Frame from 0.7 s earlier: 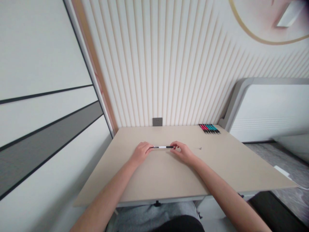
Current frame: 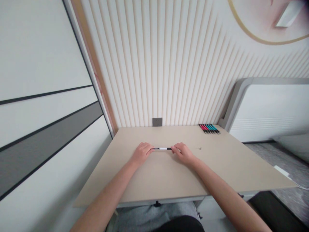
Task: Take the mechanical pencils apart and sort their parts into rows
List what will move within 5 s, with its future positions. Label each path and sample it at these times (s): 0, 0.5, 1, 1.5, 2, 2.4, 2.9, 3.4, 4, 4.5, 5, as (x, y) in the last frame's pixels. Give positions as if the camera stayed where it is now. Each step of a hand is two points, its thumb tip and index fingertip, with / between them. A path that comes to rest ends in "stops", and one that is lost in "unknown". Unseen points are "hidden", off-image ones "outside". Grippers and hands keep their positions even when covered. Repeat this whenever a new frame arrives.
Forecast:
small metal pencil tip: (200, 148) (200, 148) (200, 148) (186, 145) (177, 146) (175, 148) (175, 147) (176, 148) hidden hidden hidden
right hand: (172, 148)/(172, 154) (171, 149)/(170, 151) (198, 141)/(202, 143) (186, 145)/(186, 147) (177, 147)/(176, 147) (175, 150)/(174, 149) (175, 149)/(174, 146) (174, 150)/(174, 148) (175, 149)/(177, 157) (175, 150)/(174, 152) (173, 152)/(172, 151)

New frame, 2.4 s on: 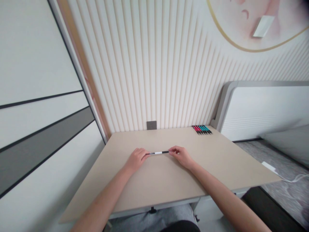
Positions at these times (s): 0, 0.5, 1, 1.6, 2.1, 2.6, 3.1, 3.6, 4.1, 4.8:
right hand: (170, 153)/(168, 152) (169, 152)/(168, 149) (169, 153)/(168, 151) (170, 152)/(171, 161) (169, 153)/(169, 155) (168, 155)/(167, 155) (168, 154)/(166, 154) (167, 155)/(166, 154) (167, 153)/(165, 152) (168, 152)/(166, 151)

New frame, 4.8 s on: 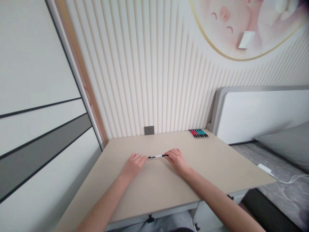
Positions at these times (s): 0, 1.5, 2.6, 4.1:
white mechanical pencil with black grip: (158, 156) (189, 133) (189, 132) (191, 136)
left hand: (147, 160)/(146, 160) (141, 160)/(144, 160) (128, 156)/(129, 154) (125, 156)/(125, 151)
right hand: (165, 158)/(164, 157) (192, 136)/(193, 137) (189, 138)/(188, 137) (182, 147)/(181, 142)

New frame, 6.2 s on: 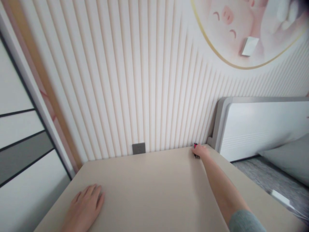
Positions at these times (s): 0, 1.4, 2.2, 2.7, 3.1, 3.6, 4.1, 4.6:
bunch of colored mechanical pencils: (197, 151) (142, 183) (142, 175) stops
left hand: (101, 195)/(102, 188) (144, 191)/(144, 178) (138, 180)/(142, 171) (138, 180)/(141, 178) (138, 179)/(140, 174) (137, 178)/(138, 180) stops
right hand: (192, 148)/(194, 146) (149, 188)/(145, 178) (149, 178)/(146, 172) (150, 178)/(147, 176) (153, 172)/(152, 177) (150, 176)/(151, 175) (151, 175)/(150, 172) (153, 175)/(151, 174)

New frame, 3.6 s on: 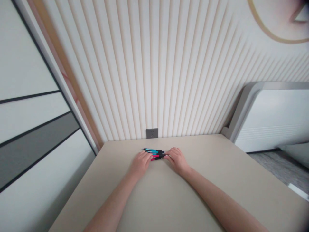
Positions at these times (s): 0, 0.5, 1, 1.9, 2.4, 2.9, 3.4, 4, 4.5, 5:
bunch of colored mechanical pencils: (155, 153) (155, 153) (155, 153) (155, 153) (155, 153) (155, 153) (151, 156) (150, 151) (153, 151) (153, 151)
red mechanical pencil barrel: (154, 159) (153, 159) (154, 159) (152, 166) (153, 165) (154, 167) (142, 152) (142, 154) (147, 158) (156, 168)
small metal pencil tip: hidden hidden (167, 156) (166, 161) (176, 161) stops
black pencil grip with white lead tube: (160, 157) (159, 158) (159, 157) (160, 163) (161, 164) (161, 167) (148, 147) (149, 149) (154, 155) (163, 169)
left hand: (152, 157)/(153, 159) (151, 156)/(152, 158) (151, 157)/(153, 159) (147, 167)/(150, 166) (149, 167)/(151, 167) (149, 168)/(152, 167) (135, 157)/(139, 156) (137, 158)/(140, 157) (141, 161)/(146, 160) (150, 170)/(154, 166)
right hand: (165, 157)/(164, 156) (166, 156)/(164, 154) (167, 157)/(165, 155) (171, 160)/(168, 160) (180, 163)/(178, 164) (180, 164)/(176, 160) (157, 165)/(154, 149) (154, 155)/(150, 151) (163, 154)/(160, 146) (166, 169)/(164, 173)

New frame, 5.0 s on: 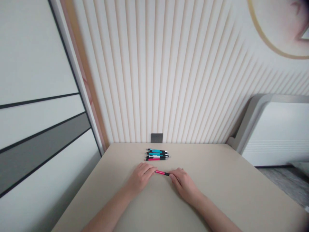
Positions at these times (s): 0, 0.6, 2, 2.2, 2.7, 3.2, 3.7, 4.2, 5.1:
red mechanical pencil barrel: (160, 173) (164, 172) (162, 173) (162, 174) (162, 174) (155, 163) (164, 181) (162, 176) (152, 163)
black pencil grip with white lead tube: (167, 174) (171, 172) (169, 174) (171, 174) (170, 175) (175, 181) hidden hidden (171, 183)
left hand: (155, 174)/(158, 171) (157, 173)/(160, 174) (157, 175)/(160, 173) (157, 175)/(160, 173) (157, 175)/(160, 173) (150, 166)/(153, 163) (159, 182)/(159, 179) (156, 176)/(156, 170) (149, 164)/(148, 161)
right hand: (171, 175)/(168, 178) (173, 172)/(172, 175) (170, 176)/(168, 174) (170, 177)/(168, 172) (170, 177)/(166, 175) (172, 178)/(171, 181) (165, 185)/(163, 181) (167, 179)/(163, 178) (170, 176)/(168, 176)

